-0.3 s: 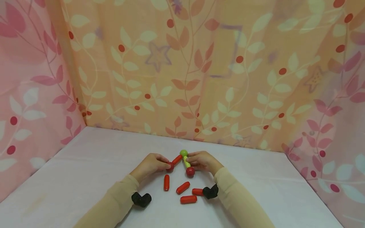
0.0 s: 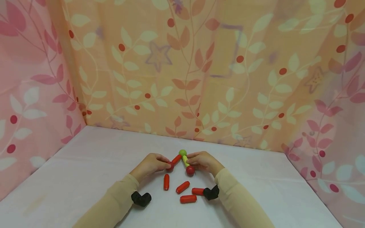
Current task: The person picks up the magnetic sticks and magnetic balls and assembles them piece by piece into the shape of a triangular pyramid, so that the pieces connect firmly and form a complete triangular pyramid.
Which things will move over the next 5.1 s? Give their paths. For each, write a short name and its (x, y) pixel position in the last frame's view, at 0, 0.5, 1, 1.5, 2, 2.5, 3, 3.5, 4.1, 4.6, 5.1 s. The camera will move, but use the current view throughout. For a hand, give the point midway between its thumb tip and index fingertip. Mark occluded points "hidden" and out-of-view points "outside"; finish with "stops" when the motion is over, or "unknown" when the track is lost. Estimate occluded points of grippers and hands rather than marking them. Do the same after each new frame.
red magnetic stick: (167, 182) (167, 182) (167, 182) (167, 182) (167, 183) (168, 184) (168, 185) (175, 174) (179, 171) stops
left hand: (169, 166) (169, 165) (162, 166) (162, 180) (168, 184) (166, 186) (163, 187) (172, 177) (177, 175) stops
right hand: (186, 160) (189, 162) (197, 167) (198, 176) (198, 176) (198, 172) (198, 171) (194, 169) (193, 169) (191, 169) (188, 170)

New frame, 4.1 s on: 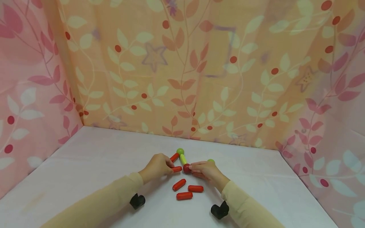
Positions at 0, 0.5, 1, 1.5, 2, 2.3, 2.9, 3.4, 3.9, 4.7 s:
red magnetic ball: (186, 168) (187, 168) (186, 167) (186, 167) (186, 167) (186, 167) (186, 167) (187, 167) (190, 171) (192, 173)
left hand: (173, 173) (175, 172) (174, 172) (166, 158) (167, 161) (165, 162) (164, 164) (165, 165) (168, 168) (168, 165)
right hand: (189, 167) (187, 167) (185, 168) (185, 168) (184, 168) (184, 168) (185, 167) (186, 167) (190, 172) (197, 177)

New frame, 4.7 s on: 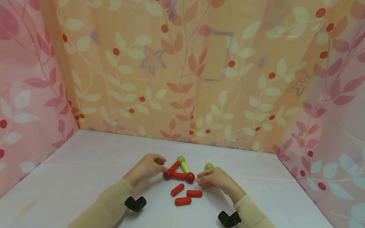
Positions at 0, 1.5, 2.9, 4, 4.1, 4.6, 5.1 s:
red magnetic stick: (177, 190) (179, 190) (178, 191) (176, 175) (176, 173) (172, 165) (172, 162)
red magnetic stick: (194, 193) (193, 194) (192, 192) (192, 178) (193, 178) (194, 173) (193, 166)
left hand: (166, 169) (177, 194) (173, 196) (174, 179) (173, 178) (170, 169) (170, 165)
right hand: (196, 181) (194, 193) (193, 193) (193, 180) (193, 179) (195, 175) (194, 167)

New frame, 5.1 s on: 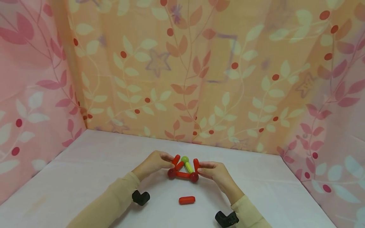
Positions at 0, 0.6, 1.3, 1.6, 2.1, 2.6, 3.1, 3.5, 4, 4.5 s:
red magnetic stick: (187, 200) (187, 200) (187, 200) (187, 200) (187, 200) (187, 200) (187, 200) (186, 201) (186, 201) (185, 193)
left hand: (174, 165) (175, 167) (176, 168) (175, 168) (173, 169) (171, 171) stops
right hand: (197, 167) (196, 168) (194, 168) (194, 168) (196, 169) (196, 178) (189, 192) (187, 197) (185, 201) (184, 193)

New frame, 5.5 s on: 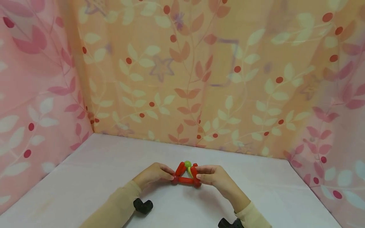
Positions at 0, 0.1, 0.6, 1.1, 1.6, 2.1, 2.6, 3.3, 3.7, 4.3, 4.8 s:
red magnetic stick: (194, 174) (195, 172) (200, 165) (205, 159) (202, 157) (194, 157) (191, 158) (191, 160) stops
left hand: (173, 178) (173, 178) (173, 179) (173, 178) (173, 179) (173, 178) (173, 178) (174, 179) (174, 179) (174, 178) (174, 170)
right hand: (194, 173) (194, 172) (200, 164) (205, 157) (202, 157) (194, 156) (191, 157) (191, 159) (190, 160) (194, 157) (194, 163)

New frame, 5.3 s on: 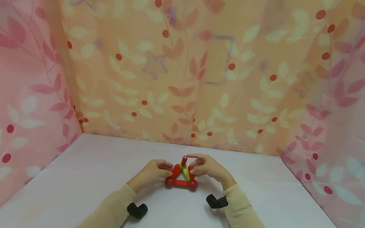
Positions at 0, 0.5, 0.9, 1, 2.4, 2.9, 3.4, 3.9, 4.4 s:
right hand: (189, 164) (187, 166) (186, 168) (185, 168) stops

